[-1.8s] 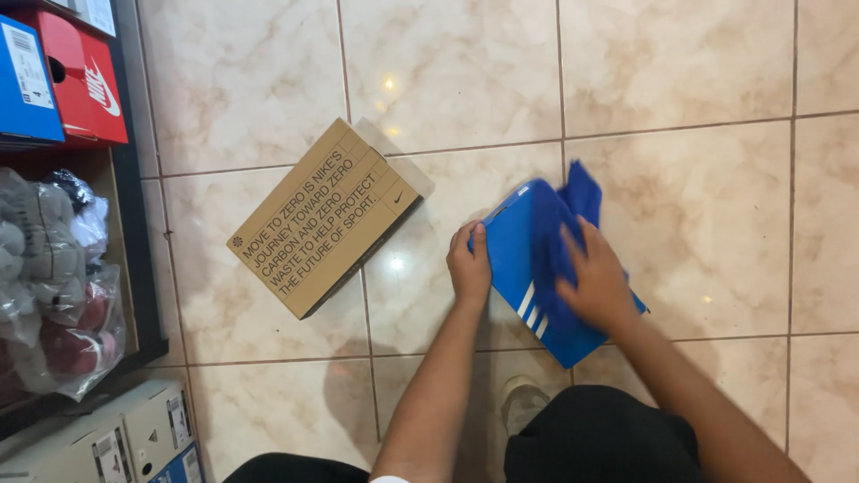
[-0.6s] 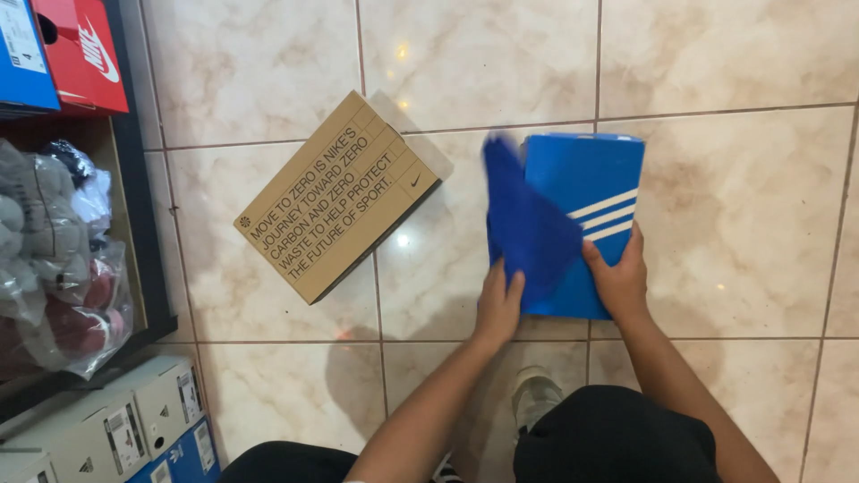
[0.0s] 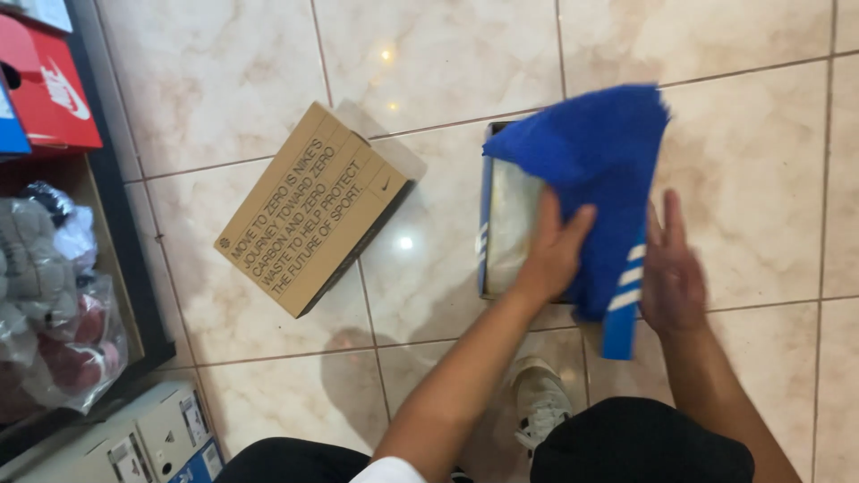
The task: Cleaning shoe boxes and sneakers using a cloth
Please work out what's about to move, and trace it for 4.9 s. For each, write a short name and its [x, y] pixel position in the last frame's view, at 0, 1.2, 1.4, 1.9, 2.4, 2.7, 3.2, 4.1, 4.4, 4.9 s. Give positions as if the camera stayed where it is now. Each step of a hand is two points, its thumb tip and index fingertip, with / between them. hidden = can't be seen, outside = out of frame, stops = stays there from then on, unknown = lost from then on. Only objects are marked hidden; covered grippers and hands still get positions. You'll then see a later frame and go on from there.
blue cleaning cloth: [601, 168] [705, 168] [613, 271] [445, 271] [464, 304] outside hidden outside outside outside
blue Adidas shoe box: [564, 221] [618, 210] [618, 211] [549, 213] [576, 237] [727, 340] hidden outside outside outside
left hand: [587, 214]/[573, 173] [717, 236]/[705, 227] [572, 277]/[585, 256] [468, 217]/[451, 176] [485, 251]/[469, 224] [427, 445]/[480, 361] unknown
right hand: [669, 268]/[652, 270] [738, 270]/[708, 230] [702, 268]/[716, 202] [539, 271]/[511, 253] [635, 241]/[670, 208] outside/[807, 307] unknown

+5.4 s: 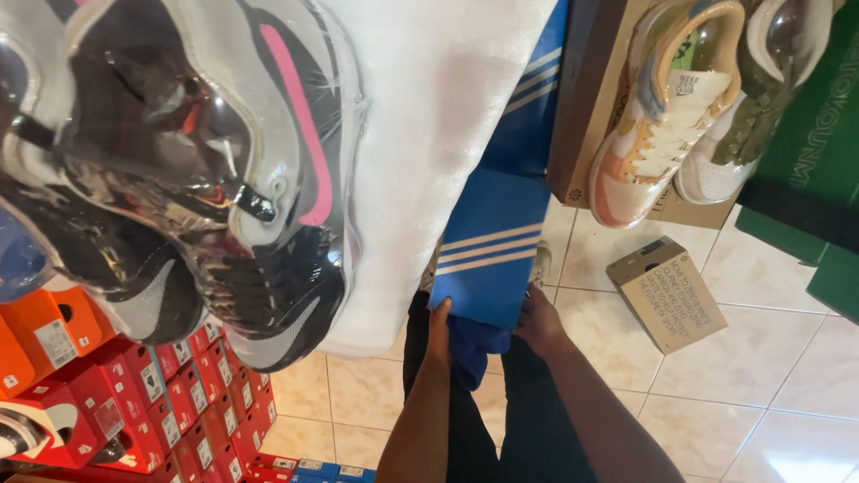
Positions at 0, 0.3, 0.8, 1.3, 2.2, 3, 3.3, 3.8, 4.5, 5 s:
blue cleaning cloth: [474, 346] [482, 305] [501, 231] [500, 230] [617, 358] [681, 271] [686, 270] [701, 293] [668, 270] [687, 327]
blue Adidas shoe box: [489, 248] [496, 211] [537, 134] [523, 128] [549, 192] stops
brown Nike Move to Zero shoe box: [667, 295] [667, 295] [667, 295] [667, 295] [667, 295] [671, 299] [661, 289] [661, 287] [666, 291] [656, 278]
left hand: [450, 299]/[441, 289] [467, 240]/[460, 252] [488, 182]/[477, 184] [487, 170]/[472, 176] [539, 298]/[535, 292] [657, 259]/[662, 244] [655, 251]/[657, 236] [657, 251]/[657, 235] stops
right hand: [534, 281]/[515, 283] [534, 257]/[521, 253] [535, 179]/[541, 178] [536, 176]/[537, 177] [617, 353]/[634, 351] [642, 281]/[665, 268] [688, 256]/[696, 255] [706, 287]/[722, 289] [629, 282]/[652, 269] [691, 320]/[693, 321]

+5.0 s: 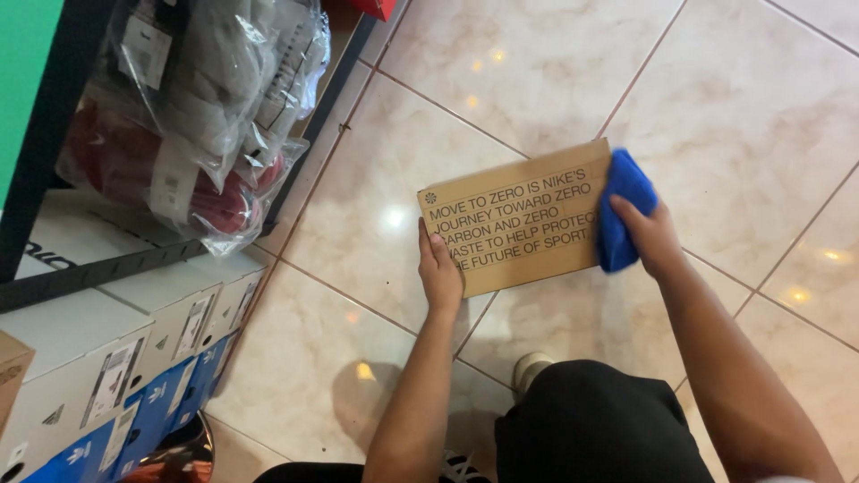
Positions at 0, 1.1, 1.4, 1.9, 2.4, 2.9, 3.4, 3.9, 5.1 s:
blue cleaning cloth: [624, 208] [555, 264] [576, 327] [641, 238] [449, 98] [449, 129] [703, 322] [662, 358] hidden
brown Nike Move to Zero shoe box: [517, 219] [521, 159] [520, 170] [543, 197] [466, 203] [455, 207] [536, 194] [553, 195] hidden
left hand: [435, 234]/[420, 215] [502, 212]/[462, 195] [482, 216]/[455, 192] [478, 223]/[468, 198] [392, 221]/[367, 171] [407, 220]/[378, 164] [502, 226]/[473, 179] [504, 247]/[461, 215] unknown
right hand: [608, 201]/[622, 192] [573, 241]/[560, 244] [595, 296]/[590, 316] [607, 219]/[612, 206] [429, 156]/[446, 107] [435, 208]/[438, 166] [675, 270]/[660, 257] [615, 300]/[609, 268] unknown

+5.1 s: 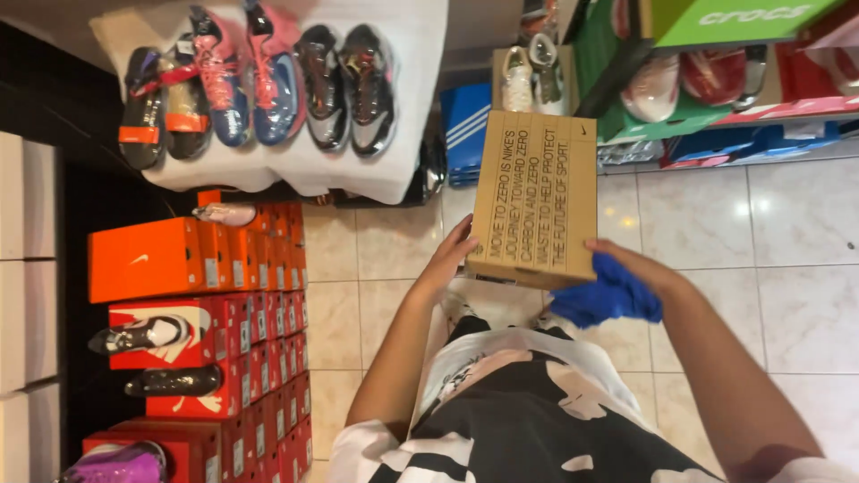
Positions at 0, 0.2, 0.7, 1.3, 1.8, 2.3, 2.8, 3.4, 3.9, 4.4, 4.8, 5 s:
blue cleaning cloth: [607, 295] [556, 265] [514, 247] [489, 210] [470, 173] [473, 174] [476, 166] [512, 186] [511, 178] [531, 153] [510, 167] [490, 182]
brown Nike Move to Zero shoe box: [537, 197] [483, 174] [473, 150] [461, 111] [465, 97] [463, 104] [463, 100] [463, 92] [463, 92] [463, 92] [463, 96] [461, 107]
left hand: [474, 238]/[471, 215] [444, 218]/[442, 199] [452, 216]/[443, 197] [439, 168]/[428, 164] [448, 162]/[440, 152] [455, 165]/[450, 151] [456, 168]/[449, 144] [501, 142]/[496, 147] [499, 146]/[493, 150] [500, 139]/[498, 149] [478, 153]/[476, 140] [470, 171]/[468, 150]
right hand: [594, 236]/[587, 255] [538, 204]/[538, 226] [515, 202]/[498, 225] [490, 181]/[486, 198] [478, 149]/[466, 161] [480, 150]/[476, 161] [477, 140]/[480, 147] [511, 164]/[512, 164] [514, 155]/[514, 157] [543, 125]/[547, 128] [513, 142]/[513, 147] [484, 154]/[492, 160]

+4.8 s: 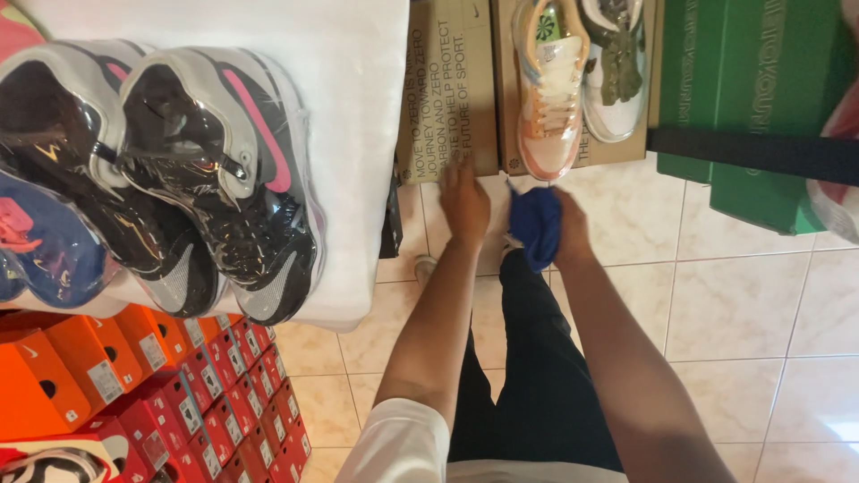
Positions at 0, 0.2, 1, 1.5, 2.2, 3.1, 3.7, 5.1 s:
blue cleaning cloth: [536, 225] [499, 240] [539, 242] [603, 200] [492, 166] [539, 308] outside outside
pastel multicolour sneaker: [549, 87] [549, 87] [549, 87] [550, 71] [427, 96] [509, 217] outside outside
left hand: [478, 183]/[474, 155] [464, 199]/[459, 162] [504, 220]/[503, 196] [562, 124]/[519, 95] [450, 138]/[414, 110] [516, 294]/[476, 243] outside/[426, 416] outside
right hand: [543, 188]/[540, 180] [491, 198]/[500, 188] [578, 223]/[570, 206] [664, 192]/[651, 171] [524, 144]/[520, 128] [570, 280]/[568, 228] outside outside

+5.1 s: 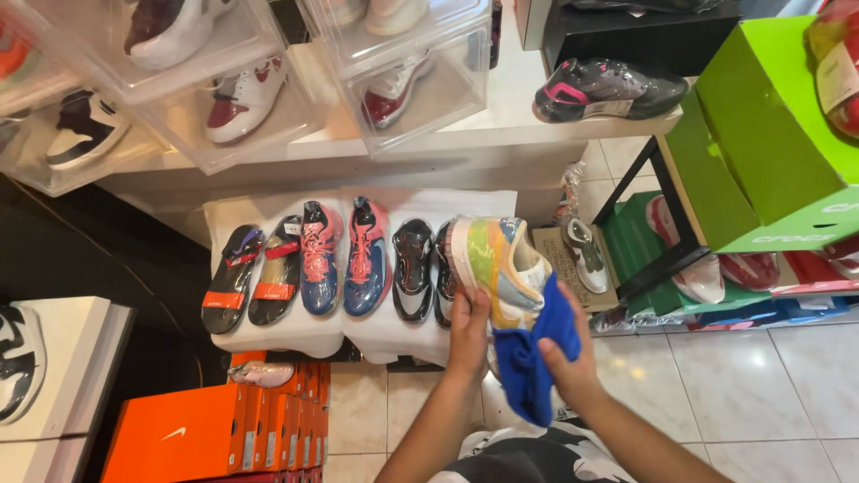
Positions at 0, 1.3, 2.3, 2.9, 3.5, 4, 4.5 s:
blue cleaning cloth: [537, 352] [573, 337] [582, 359] [592, 373] [670, 301] [612, 352] [558, 331]
pastel multicolour sneaker: [502, 284] [519, 354] [531, 343] [547, 341] [603, 303] [572, 308] [521, 281]
left hand: [481, 294]/[487, 279] [487, 326]/[519, 272] [519, 337]/[508, 288] [522, 317]/[513, 277] [622, 307]/[590, 254] [590, 308]/[549, 285] [527, 278]/[505, 255]
right hand: [541, 343]/[561, 287] [577, 297]/[579, 236] [580, 323]/[597, 255] [572, 313]/[591, 287] [662, 236]/[638, 232] [601, 308]/[597, 314] [547, 312]/[548, 312]

